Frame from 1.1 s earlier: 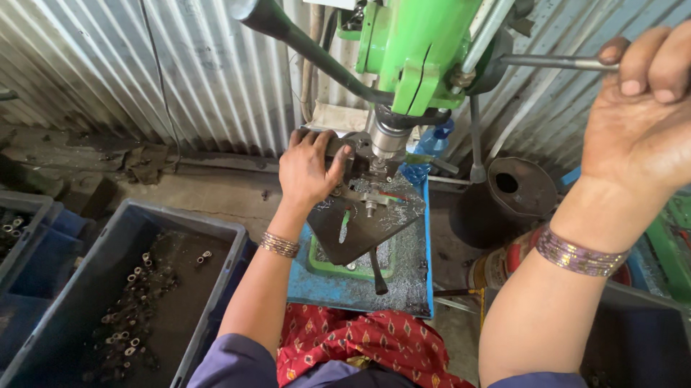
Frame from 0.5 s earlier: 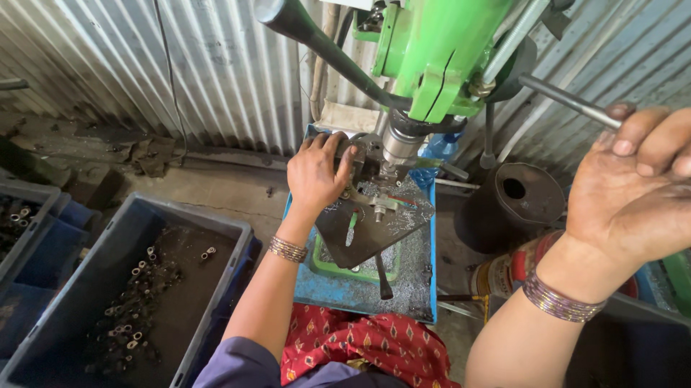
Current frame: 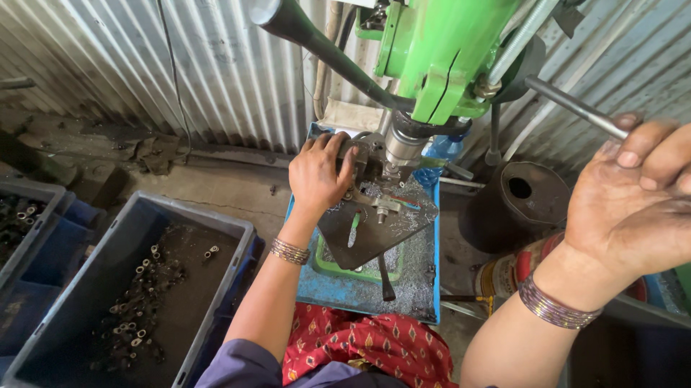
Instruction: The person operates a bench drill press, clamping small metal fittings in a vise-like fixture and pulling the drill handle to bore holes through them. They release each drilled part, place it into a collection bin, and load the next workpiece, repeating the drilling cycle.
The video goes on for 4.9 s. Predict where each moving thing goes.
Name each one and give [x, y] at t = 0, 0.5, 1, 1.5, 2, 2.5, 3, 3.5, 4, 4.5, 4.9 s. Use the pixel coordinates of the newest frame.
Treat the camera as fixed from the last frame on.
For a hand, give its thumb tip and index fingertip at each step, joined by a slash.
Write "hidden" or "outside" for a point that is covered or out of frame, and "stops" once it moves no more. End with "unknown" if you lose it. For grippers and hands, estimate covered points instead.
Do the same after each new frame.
drill press feed handle: [602, 122] [597, 124] [597, 127] [595, 130] [594, 133] [591, 138] [590, 140] [585, 144] [580, 146] [555, 163] [613, 126]
metal toggle clamp: [365, 199] [364, 199] [365, 200] [364, 201] [365, 200] [364, 199] [365, 199] [365, 199] [364, 199] [364, 199] [355, 210]
left hand: [353, 149]/[342, 134] [353, 149]/[342, 133] [352, 148]/[341, 132] [352, 149]/[341, 133] [352, 149]/[341, 133] [352, 149]/[342, 133] [353, 148]/[343, 133] [352, 149]/[342, 133] [352, 149]/[342, 133] [354, 148]/[343, 132] [352, 175]/[318, 145]
right hand: outside/[635, 202] outside/[626, 206] outside/[624, 211] outside/[624, 216] outside/[622, 218] outside/[622, 218] outside/[619, 219] outside/[615, 220] outside/[616, 222] [640, 220]/[580, 234] outside/[658, 170]

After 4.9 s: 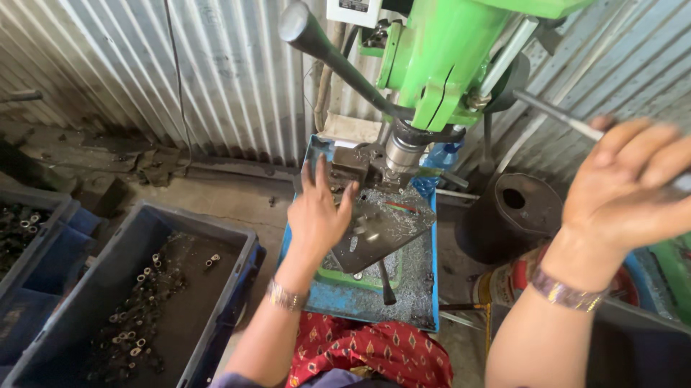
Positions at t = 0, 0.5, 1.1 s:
drill press feed handle: [596, 134] [615, 79] [628, 83]
metal toggle clamp: [356, 216] [333, 208] [333, 208]
small metal fitting: [389, 190] [388, 194] [402, 264]
left hand: [353, 181]/[321, 153] [364, 195]/[378, 185] [379, 257]/[383, 234]
right hand: outside/[637, 173] outside [503, 252]/[502, 240]

